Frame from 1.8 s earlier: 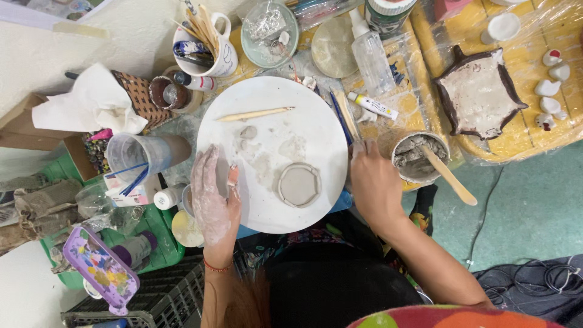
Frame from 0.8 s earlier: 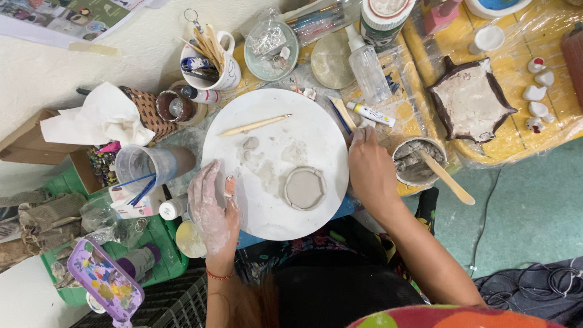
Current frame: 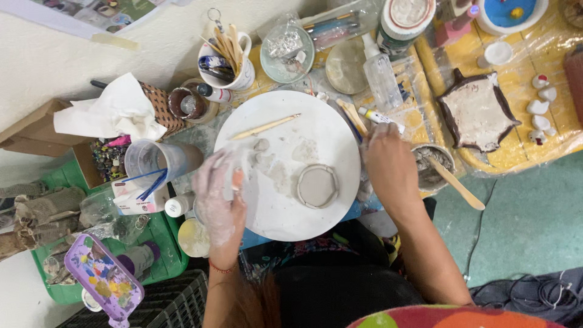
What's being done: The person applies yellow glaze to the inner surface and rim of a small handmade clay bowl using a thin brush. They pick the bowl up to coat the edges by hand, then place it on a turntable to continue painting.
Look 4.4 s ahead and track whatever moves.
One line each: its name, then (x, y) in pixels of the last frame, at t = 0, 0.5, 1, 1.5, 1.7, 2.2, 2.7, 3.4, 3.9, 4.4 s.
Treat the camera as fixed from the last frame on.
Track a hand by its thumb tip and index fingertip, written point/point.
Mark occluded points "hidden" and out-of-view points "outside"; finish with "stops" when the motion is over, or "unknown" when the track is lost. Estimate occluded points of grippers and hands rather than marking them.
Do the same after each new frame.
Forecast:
yellow plastic sculpting tool: hidden (323, 137) (279, 148) (239, 169) (235, 166) (232, 175) (205, 184) (213, 168) (207, 195) (278, 211)
thin yellow-handled paintbrush: hidden (357, 149) (345, 147) (335, 140) (327, 141) (240, 66) (172, 71) hidden hidden hidden
left hand: (236, 173)/(229, 155) (325, 154)/(320, 135) (272, 154)/(278, 134) (233, 171)/(226, 152) (227, 173)/(223, 153) (229, 179)/(220, 156) (203, 193)/(177, 162) (126, 230)/(149, 185) (185, 223)/(165, 208) (255, 214)/(254, 201)
right hand: (367, 141)/(381, 139) (342, 168)/(350, 155) (361, 141)/(362, 134) (362, 137)/(358, 130) (355, 136)/(349, 129) (258, 67)/(256, 65) (200, 105)/(181, 53) (234, 166)/(231, 162) (225, 191)/(225, 188) (284, 211)/(279, 202)

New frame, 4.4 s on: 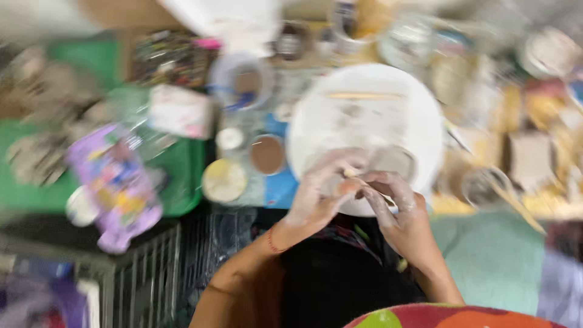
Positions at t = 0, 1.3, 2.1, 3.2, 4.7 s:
yellow plastic sculpting tool: (373, 190) hidden (490, 242) (462, 249) (475, 252)
left hand: (360, 182)/(362, 169) (409, 172)/(395, 143) (399, 165)/(389, 136) (401, 163)/(392, 135) (405, 166)/(399, 137)
right hand: (367, 192)/(366, 181) (505, 238)/(510, 234) (500, 242)/(505, 239) (495, 243)/(490, 238) (494, 243)/(495, 237)

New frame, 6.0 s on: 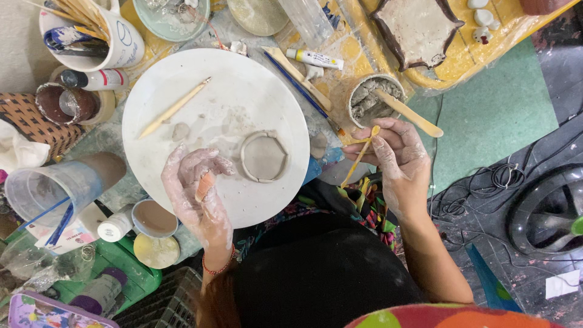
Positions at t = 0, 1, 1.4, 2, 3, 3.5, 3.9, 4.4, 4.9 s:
yellow plastic sculpting tool: (359, 158) (357, 157) (357, 159) (378, 155) (376, 158) (378, 154) (379, 153) (366, 166) (376, 170)
right hand: (377, 139)/(376, 123) (380, 137)/(373, 123) (384, 134)/(375, 128) (383, 137)/(378, 125) (382, 139)/(375, 132) (383, 139)/(375, 134) (385, 138)/(376, 133) (378, 141)/(375, 142) (385, 141)/(381, 146)

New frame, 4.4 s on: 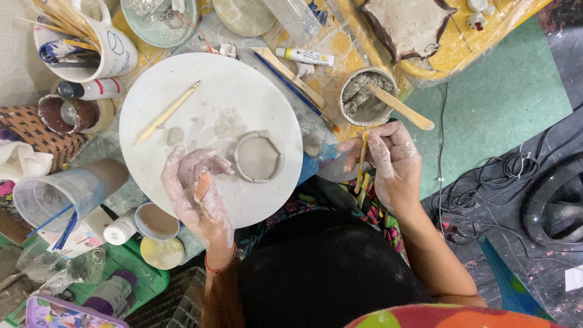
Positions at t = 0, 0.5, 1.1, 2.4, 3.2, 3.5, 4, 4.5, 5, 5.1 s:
yellow plastic sculpting tool: (362, 162) (372, 166) (371, 144) (375, 144) (372, 141) (374, 143) (374, 131) (195, 225) (146, 239) (144, 243)
left hand: (204, 179)/(183, 151) (205, 177)/(182, 151) (205, 178)/(183, 152) (204, 179)/(180, 152) (204, 184)/(179, 153) (200, 182)/(175, 152) (203, 212)/(179, 183) (247, 204)/(219, 173) (259, 200)/(247, 182) (255, 198)/(248, 183)
right hand: (373, 136)/(370, 138) (380, 135)/(376, 141) (377, 134)/(371, 129) (376, 147)/(379, 132) (373, 145)/(368, 127) (376, 147)/(371, 133) (379, 137)/(371, 134) (210, 229)/(194, 229) (153, 236)/(142, 233) (151, 244)/(148, 237)

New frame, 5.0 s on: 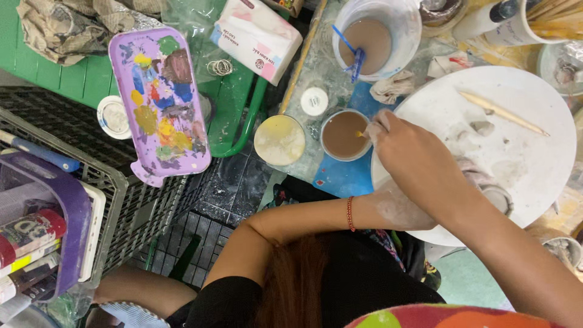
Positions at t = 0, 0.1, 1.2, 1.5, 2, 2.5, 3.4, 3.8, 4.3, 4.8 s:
yellow plastic sculpting tool: (373, 137) (375, 140) (510, 244) (508, 239) (506, 232) (508, 230) stops
left hand: (443, 220)/(456, 202) (446, 217)/(456, 203) (498, 214)/(531, 180) (496, 210)/(530, 180) (497, 209)/(527, 188) (499, 212)/(522, 177) (515, 222)/(523, 183) (511, 220)/(522, 190) (514, 221)/(524, 187) (469, 212)/(533, 183)
right hand: (387, 145)/(378, 130) (386, 151)/(384, 141) (505, 243)/(523, 246) (502, 238)/(520, 238) (500, 234)/(519, 232) (502, 233)/(517, 229) (503, 230)/(521, 232) (502, 229)/(519, 229) (502, 230)/(522, 228) (504, 235)/(524, 231)

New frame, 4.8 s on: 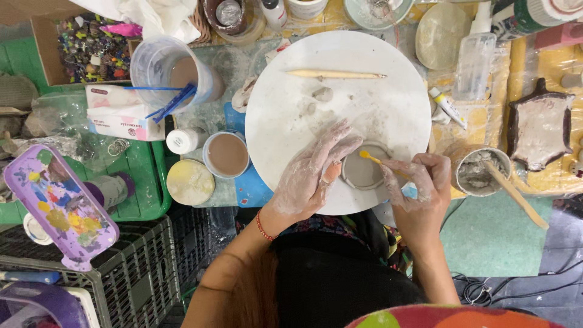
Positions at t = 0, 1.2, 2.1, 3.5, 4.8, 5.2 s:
yellow plastic sculpting tool: (384, 165) (386, 163) (388, 160) (393, 162) (428, 185) (418, 207)
left hand: (328, 173)/(345, 125) (343, 165)/(347, 127) (348, 162)/(353, 124) (355, 159)/(362, 122) (346, 194)/(346, 156) (348, 206)/(342, 177)
right hand: (385, 172)/(393, 162) (386, 168)/(393, 161) (387, 167)/(397, 162) (391, 168)/(401, 163) (441, 187)/(433, 185) (425, 214)/(416, 209)

